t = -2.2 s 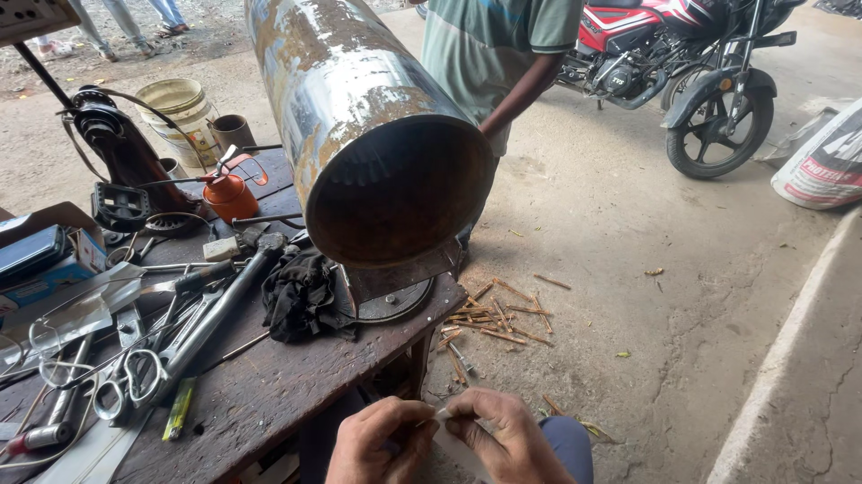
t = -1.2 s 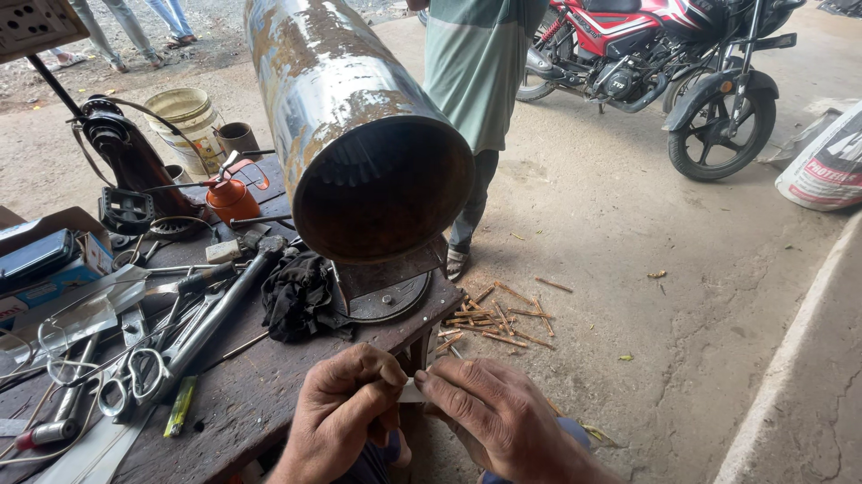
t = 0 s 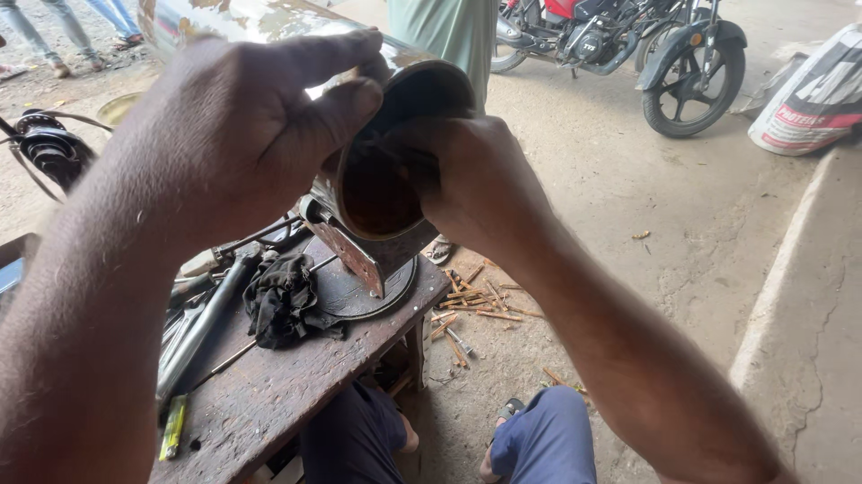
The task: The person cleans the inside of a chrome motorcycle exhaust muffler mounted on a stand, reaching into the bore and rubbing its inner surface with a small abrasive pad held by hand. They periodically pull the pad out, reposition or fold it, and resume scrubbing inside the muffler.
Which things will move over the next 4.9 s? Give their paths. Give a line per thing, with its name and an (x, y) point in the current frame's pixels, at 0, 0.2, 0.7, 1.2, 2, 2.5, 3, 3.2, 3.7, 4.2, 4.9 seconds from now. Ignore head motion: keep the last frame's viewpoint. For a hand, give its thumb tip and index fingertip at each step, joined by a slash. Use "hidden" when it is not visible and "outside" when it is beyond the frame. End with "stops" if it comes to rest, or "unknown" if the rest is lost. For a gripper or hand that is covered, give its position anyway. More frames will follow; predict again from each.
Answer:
rusty chrome metal cylinder: (303, 74) (337, 104) (305, 62) (334, 54) (324, 40) (319, 33) (318, 27) (321, 27) (332, 31) (327, 44) (327, 49)
brown metal swivel stand: (366, 253) (404, 267) (397, 239) (418, 253) (407, 227) (400, 218) (398, 210) (400, 213) (409, 221) (403, 234) (401, 246)
left hand: (371, 93)/(373, 44) (422, 137)/(422, 92) (442, 116)/(419, 43) (438, 149)/(434, 35) (402, 131)/(392, 17) (397, 124)/(388, 14) (394, 120)/(386, 12) (401, 123)/(393, 10) (398, 131)/(394, 23) (388, 143)/(392, 40) (397, 156)/(404, 40)
right hand: (407, 159)/(386, 145) (434, 176)/(414, 162) (396, 127)/(407, 124) (401, 157)/(404, 142) (392, 137)/(389, 120) (379, 124)/(391, 109) (375, 121)/(383, 113) (377, 119)/(389, 105) (371, 145)/(368, 132) (363, 145)/(365, 149) (352, 158)/(354, 146)

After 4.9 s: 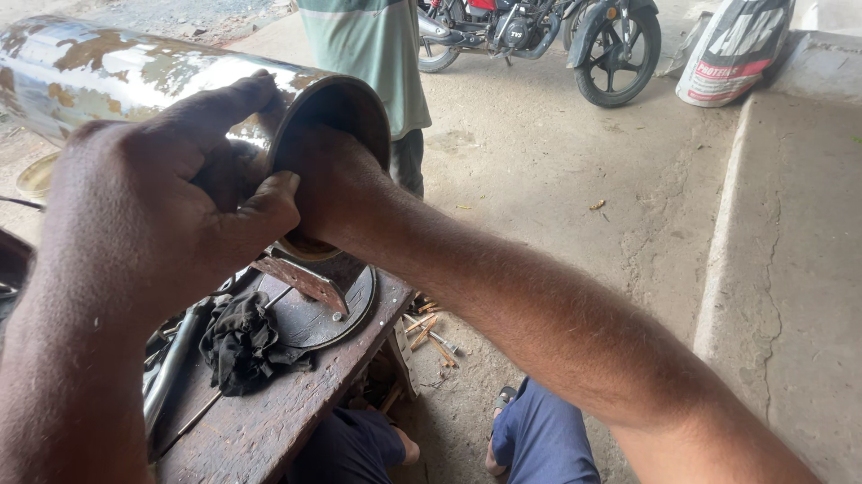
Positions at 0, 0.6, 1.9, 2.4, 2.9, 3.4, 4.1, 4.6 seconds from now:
rusty chrome metal cylinder: (189, 105) (183, 111) (202, 105) (196, 109) (189, 116) (203, 128) (210, 123) (222, 138)
brown metal swivel stand: (307, 280) (306, 282) (312, 281) (308, 285) (304, 291) (309, 295) (317, 291) (329, 290)
left hand: (282, 196)/(261, 86) (287, 194)/(263, 87) (273, 202)/(261, 100) (274, 200)/(251, 99) (266, 205)/(251, 108) (268, 211)/(254, 114) (266, 211)/(254, 110) (265, 207)/(266, 133)
right hand: (261, 196)/(261, 183) (347, 201)/(352, 183) (316, 204)/(326, 199) (288, 203)/(294, 184) (291, 202)/(286, 190) (296, 190)/(302, 184) (312, 196)/(315, 190) (300, 201)/(307, 198)

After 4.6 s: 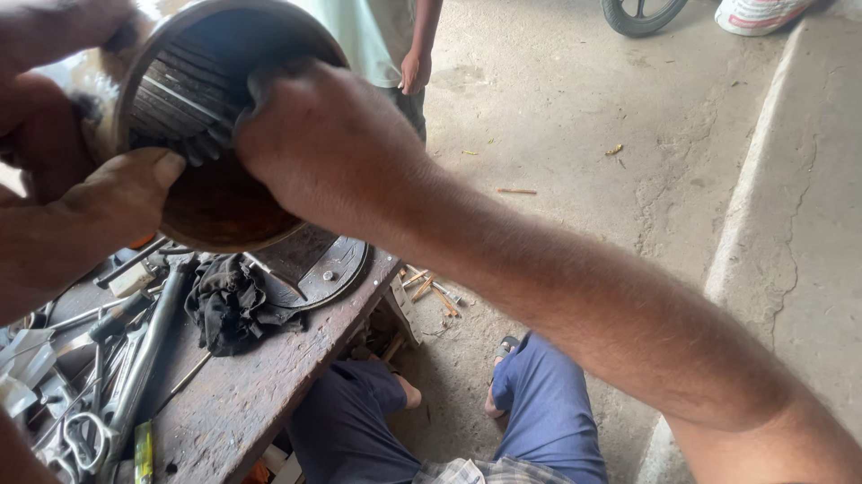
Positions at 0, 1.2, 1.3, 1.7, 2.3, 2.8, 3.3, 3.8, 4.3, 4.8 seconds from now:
rusty chrome metal cylinder: (114, 60) (117, 79) (123, 77) (114, 77) (108, 86) (91, 84) (65, 88) (80, 59) outside (101, 66)
brown metal swivel stand: (290, 262) (286, 265) (290, 260) (291, 260) (282, 262) (222, 277) (206, 280) (236, 265) (211, 235) (198, 197)
left hand: (194, 158)/(182, 55) (148, 132)/(159, 117) (161, 129)/(165, 122) (187, 139)/(174, 169) (160, 152)/(132, 144) (170, 158)/(130, 105) (167, 161)/(111, 29) (189, 162)/(127, 14) (199, 95)/outside outside
right hand: (258, 149)/(267, 145) (245, 139)/(251, 138) (235, 136)/(241, 131) (229, 134)/(237, 137) (252, 129)/(247, 116) (262, 119)/(275, 115) (260, 119)/(274, 122) (270, 109)/(268, 107) (210, 160)/(200, 50) (328, 13)/outside

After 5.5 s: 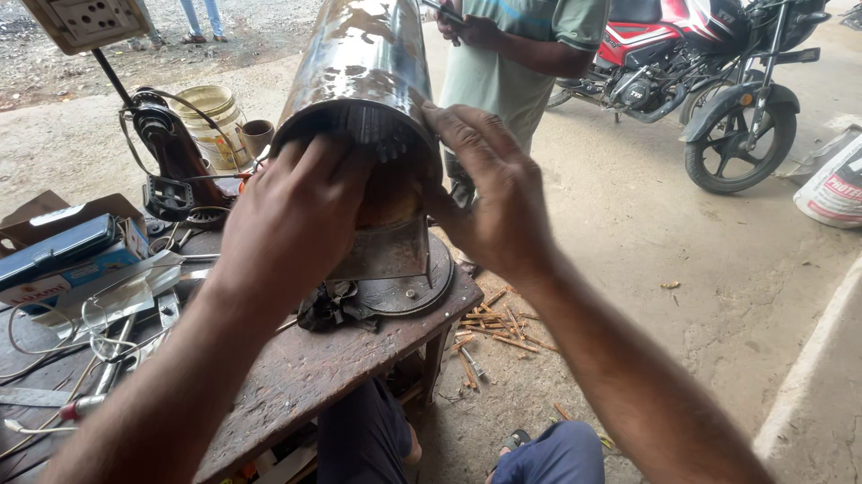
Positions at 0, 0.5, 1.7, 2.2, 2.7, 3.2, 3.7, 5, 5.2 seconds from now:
rusty chrome metal cylinder: (358, 101) (370, 95) (381, 100) (383, 116) (385, 129) (387, 104) (391, 97) (397, 82) (399, 89)
brown metal swivel stand: (380, 253) (404, 254) (396, 255) (397, 257) (398, 258) (407, 259) (402, 259) (400, 191) (403, 192)
translucent white strip: hidden hidden hidden hidden (127, 441) hidden hidden (228, 383) (327, 382)
left hand: (359, 179)/(363, 160) (386, 135)/(384, 133) (288, 352)/(279, 339) (125, 463)/(110, 458) (119, 459)/(71, 435) (164, 373)/(136, 349) (188, 325)/(166, 309) (238, 410)/(236, 410) (294, 418)/(295, 411)
right hand: (411, 185)/(433, 110) (443, 189)/(450, 147) (448, 179)/(463, 126) unknown

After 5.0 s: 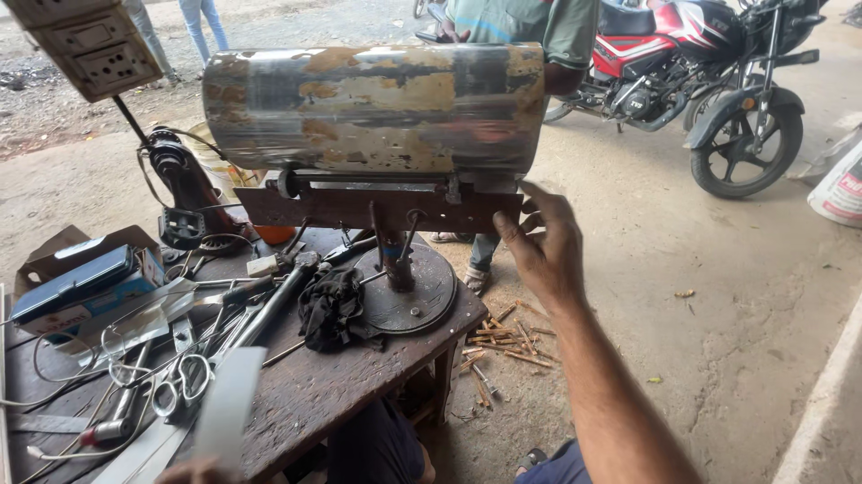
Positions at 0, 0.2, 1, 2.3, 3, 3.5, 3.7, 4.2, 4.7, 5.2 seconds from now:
rusty chrome metal cylinder: (374, 110) (377, 117) (396, 135) stops
brown metal swivel stand: (384, 212) (388, 213) (423, 277) stops
translucent white strip: (226, 410) (324, 406) (364, 442) (469, 448) hidden hidden hidden hidden hidden hidden
left hand: (236, 438)/(234, 438) (291, 444)/(292, 437) (327, 461)/(325, 456) (465, 428)/(455, 403) (520, 458)/(522, 445) (552, 458)/(556, 450) (541, 460)/(546, 454) (481, 454)/(487, 449) (444, 451)/(447, 447) (449, 445)/(440, 444)
right hand: (498, 219)/(521, 192) (494, 218)/(505, 204) (397, 352)/(406, 320) (482, 442)/(474, 416) unknown

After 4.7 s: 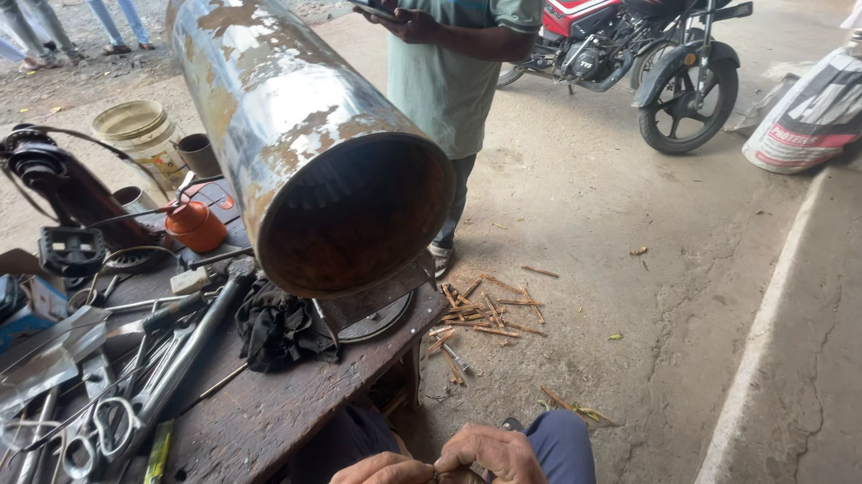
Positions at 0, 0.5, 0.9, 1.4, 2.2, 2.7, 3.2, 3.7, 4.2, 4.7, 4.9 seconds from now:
translucent white strip: hidden hidden hidden outside (374, 445) (364, 425) (447, 441) (436, 475) (429, 480) outside outside
left hand: (419, 462)/(422, 458) (423, 460)/(413, 460) (394, 428)/(384, 439) (400, 440)/(408, 441) (402, 447)/(397, 451) (407, 445)/(403, 449) (404, 449)/(381, 399) (419, 454)/(421, 431) (413, 463)/(416, 443) (417, 460)/(415, 441) (412, 466)/(415, 452)
right hand: (446, 469)/(449, 462) (443, 448)/(447, 440) (448, 418)/(447, 414) (420, 437)/(409, 428) (421, 453)/(427, 449) (426, 413)/(415, 423) (439, 446)/(439, 436) (439, 449)/(428, 432) (434, 451)/(424, 440) (440, 450)/(431, 434) (438, 458)/(429, 440)

